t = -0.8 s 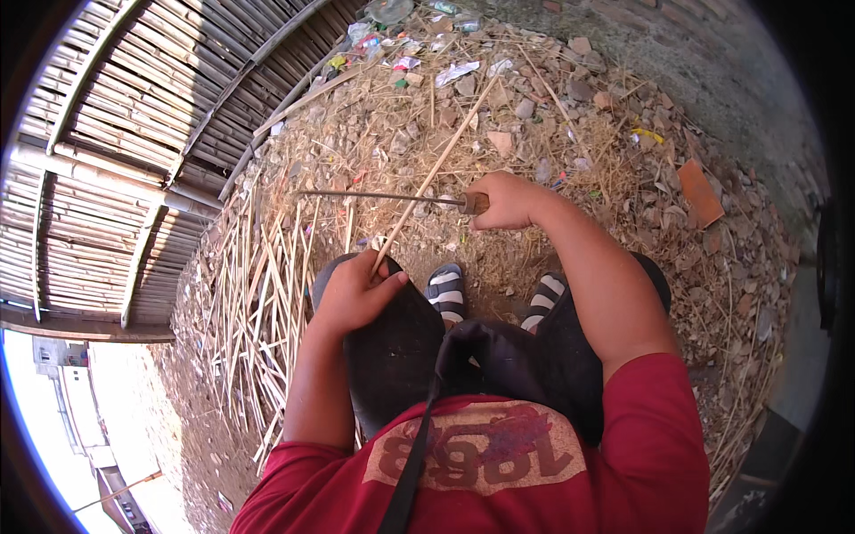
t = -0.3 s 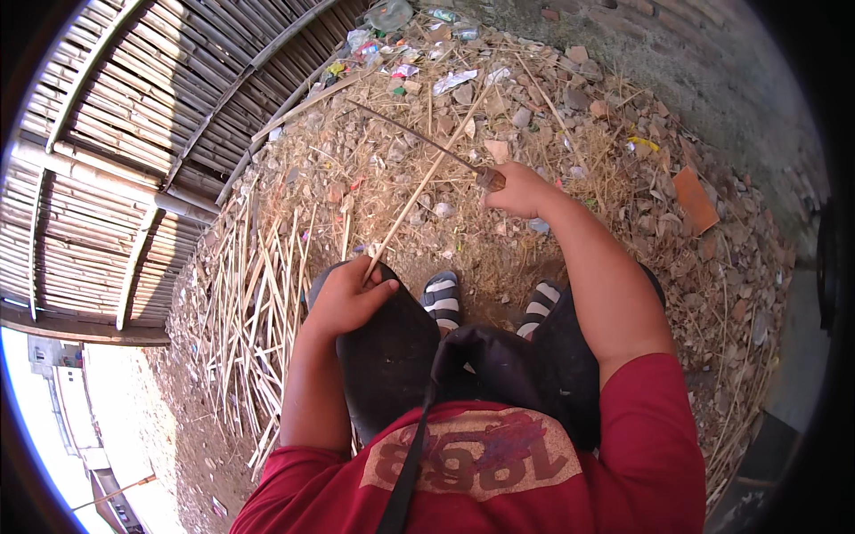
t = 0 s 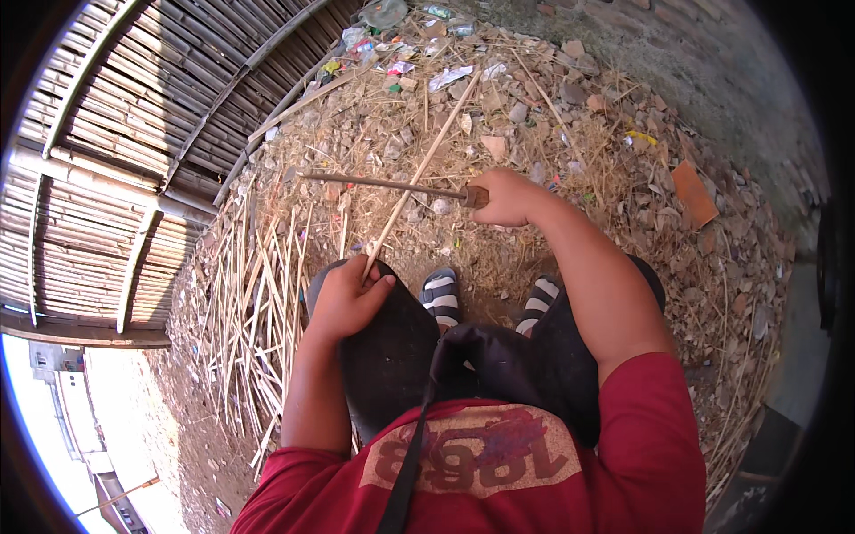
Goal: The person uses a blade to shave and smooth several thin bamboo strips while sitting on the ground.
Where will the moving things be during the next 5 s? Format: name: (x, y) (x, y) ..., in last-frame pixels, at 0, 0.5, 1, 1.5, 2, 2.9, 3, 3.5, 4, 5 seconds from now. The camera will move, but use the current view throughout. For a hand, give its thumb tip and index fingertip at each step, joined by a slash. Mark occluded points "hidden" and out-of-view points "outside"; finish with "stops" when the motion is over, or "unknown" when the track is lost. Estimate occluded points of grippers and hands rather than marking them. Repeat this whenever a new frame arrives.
machete with wooden handle: (395, 186) (414, 146) (382, 199) (394, 176) (382, 181) (412, 148) (368, 209) (424, 145) (372, 215) (427, 131)
thin bamboo strip: (419, 171) (425, 173) (421, 171) (415, 162) (403, 159) (429, 183) (422, 176) (435, 188) (425, 179) (432, 183)
left hand: (391, 279)/(370, 282) (394, 280)/(374, 283) (397, 280)/(375, 284) (396, 278)/(373, 281) (393, 277)/(371, 279) (398, 290)/(375, 283) (397, 289)/(374, 282) (393, 294)/(374, 283) (391, 289)/(374, 281) (397, 296)/(372, 283)
right hand: (478, 211)/(480, 200) (478, 199)/(483, 189) (453, 227)/(469, 202) (463, 213)/(481, 187) (467, 196)/(470, 175) (469, 200)/(474, 195) (459, 215)/(464, 208) (476, 205)/(478, 197) (461, 227)/(462, 216) (475, 201)/(483, 191)

